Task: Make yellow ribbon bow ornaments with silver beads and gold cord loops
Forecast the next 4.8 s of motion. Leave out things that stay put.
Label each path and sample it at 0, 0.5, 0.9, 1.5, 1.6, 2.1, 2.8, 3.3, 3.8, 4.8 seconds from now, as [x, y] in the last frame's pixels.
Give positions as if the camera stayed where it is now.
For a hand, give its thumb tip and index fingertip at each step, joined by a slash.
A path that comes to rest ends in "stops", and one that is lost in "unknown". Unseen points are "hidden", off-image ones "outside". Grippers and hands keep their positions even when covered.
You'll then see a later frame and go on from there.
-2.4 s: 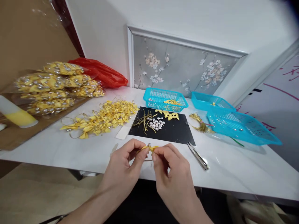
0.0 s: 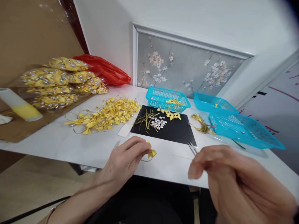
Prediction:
yellow ribbon bow with silver bead and gold loop: [151, 153] [154, 153] [158, 157] [153, 152] [153, 152] [151, 154] [153, 155] [152, 161] [153, 154] [152, 153]
left hand: [146, 149]/[153, 154] [147, 156]/[154, 160] [155, 158]/[157, 166] [152, 156]/[152, 165] [152, 156]/[150, 166] [151, 154]/[152, 161] [151, 156]/[153, 163] [151, 157]/[157, 161] [148, 155]/[154, 163] [151, 151]/[148, 161]

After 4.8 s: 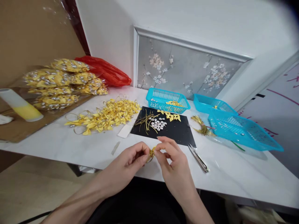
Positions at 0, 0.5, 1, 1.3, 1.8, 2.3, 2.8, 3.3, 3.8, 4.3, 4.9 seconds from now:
yellow ribbon bow with silver bead and gold loop: [151, 154] [149, 156] [153, 152] [151, 158] [151, 158] [150, 157] [151, 160] [149, 154] [154, 151] [156, 152] [154, 150]
metal thread snips: [199, 159] [199, 159] [199, 159] [199, 159] [199, 159] [199, 159] [199, 159] [199, 156] [198, 153] [176, 162] [166, 158]
left hand: [151, 152]/[148, 162] [152, 149]/[152, 157] [152, 146]/[149, 157] [153, 151]/[151, 150] [154, 150]/[143, 163] [155, 151]/[150, 158] [158, 160]/[152, 167] [152, 154]/[149, 162] [157, 153]/[157, 151] [156, 153]/[161, 150] [153, 152]/[159, 150]
right hand: [158, 150]/[153, 153] [157, 151]/[152, 160] [162, 150]/[155, 156] [160, 153]/[155, 160] [166, 150]/[163, 155] [167, 145]/[165, 152] [168, 145]/[166, 152] [196, 141]/[195, 144] [197, 154]/[199, 152] [180, 170]/[170, 168] [170, 164]/[162, 156]

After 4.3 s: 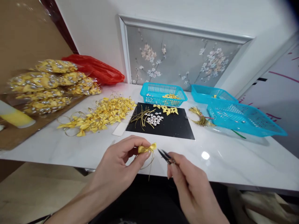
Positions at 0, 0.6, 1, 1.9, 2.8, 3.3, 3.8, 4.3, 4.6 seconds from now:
yellow ribbon bow with silver bead and gold loop: [147, 149] [145, 148] [145, 146] [180, 94] [172, 113] [162, 127] [160, 137] [161, 140] [161, 144]
metal thread snips: [168, 158] [156, 155] [156, 152] [189, 94] [190, 130] [198, 139] stops
left hand: [148, 151]/[152, 147] [144, 149]/[149, 147] [146, 149]/[148, 147] [188, 94]/[184, 91] [177, 117]/[174, 113] [165, 129]/[164, 118] [164, 136]/[168, 125] [165, 143]/[167, 136] [165, 145]/[169, 142]
right hand: [173, 167]/[163, 164] [162, 161]/[155, 153] [162, 157]/[155, 151] [190, 95]/[181, 108] [190, 132]/[186, 132] [172, 136]/[165, 135] [172, 144]/[161, 146] [170, 143]/[167, 144] [173, 145]/[168, 144]

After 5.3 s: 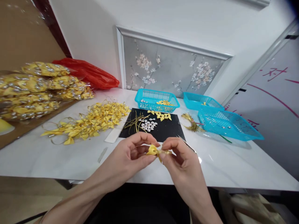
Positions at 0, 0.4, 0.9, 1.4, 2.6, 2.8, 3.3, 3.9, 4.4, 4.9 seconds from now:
yellow ribbon bow with silver bead and gold loop: [156, 152] [153, 151] [154, 152] [153, 159] [148, 159] [144, 159] [144, 160] [145, 158] [153, 159] [151, 162]
metal thread snips: [189, 147] [189, 147] [189, 147] [189, 147] [185, 147] [163, 164] [154, 162] [168, 150] [190, 155] [190, 155]
left hand: [159, 155]/[159, 148] [155, 152]/[154, 145] [146, 159]/[160, 146] [148, 163]/[150, 141] [147, 159]/[145, 158] [145, 162]/[143, 160] [148, 163]/[144, 158] [146, 158]/[144, 155] [152, 161]/[152, 158] [150, 159]/[147, 157]
right hand: [161, 151]/[162, 152] [167, 160]/[166, 146] [156, 169]/[149, 171] [165, 163]/[156, 169] [183, 157]/[178, 155] [169, 170]/[157, 165] [162, 164]/[154, 163] [174, 154]/[166, 149] [166, 160]/[162, 158] [157, 161]/[155, 171]

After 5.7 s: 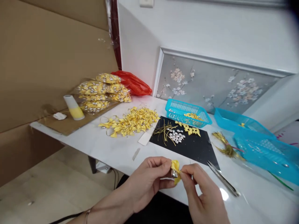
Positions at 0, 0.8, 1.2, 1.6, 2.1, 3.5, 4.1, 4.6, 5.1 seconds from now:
yellow ribbon bow with silver bead and gold loop: [175, 172] [126, 138] [122, 135] stops
thin sewing needle with thread: [191, 162] [191, 162] [191, 162] [192, 163] [193, 164] [211, 138] [204, 138] [203, 138] [193, 162]
left hand: [177, 162]/[175, 172] [105, 145]/[109, 143] [106, 141]/[110, 139] [145, 151]/[144, 148] [163, 158]/[164, 158] [188, 177]/[188, 168] [194, 173]/[189, 187] [192, 173]/[185, 185] [185, 171]/[183, 174]
right hand: [182, 172]/[178, 179] [126, 145]/[125, 144] [114, 152]/[111, 149] [204, 160]/[198, 160] [199, 164]/[198, 168] [227, 149]/[219, 132] [220, 148]/[212, 137] [218, 148]/[212, 139] [204, 164]/[197, 161]

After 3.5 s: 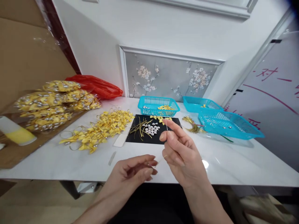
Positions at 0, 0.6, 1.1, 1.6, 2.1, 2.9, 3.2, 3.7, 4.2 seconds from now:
thin sewing needle with thread: [167, 127] [165, 128] [164, 129] [162, 151] [161, 147] [165, 150] [170, 148] [174, 142] [158, 127]
left hand: [152, 167]/[155, 158] [156, 161]/[155, 175] [155, 162]/[152, 174] [151, 162]/[149, 166] [156, 167]/[158, 174] [149, 165]/[140, 166] [151, 168]/[144, 168] [148, 152]/[146, 154] [147, 148]/[145, 154]
right hand: [168, 133]/[165, 122] [167, 134]/[164, 127] [166, 134]/[163, 128] [163, 150]/[160, 149] [161, 146]/[160, 149] [166, 149]/[166, 157] [171, 149]/[171, 157] [173, 138]/[171, 141] [157, 128]/[158, 125]

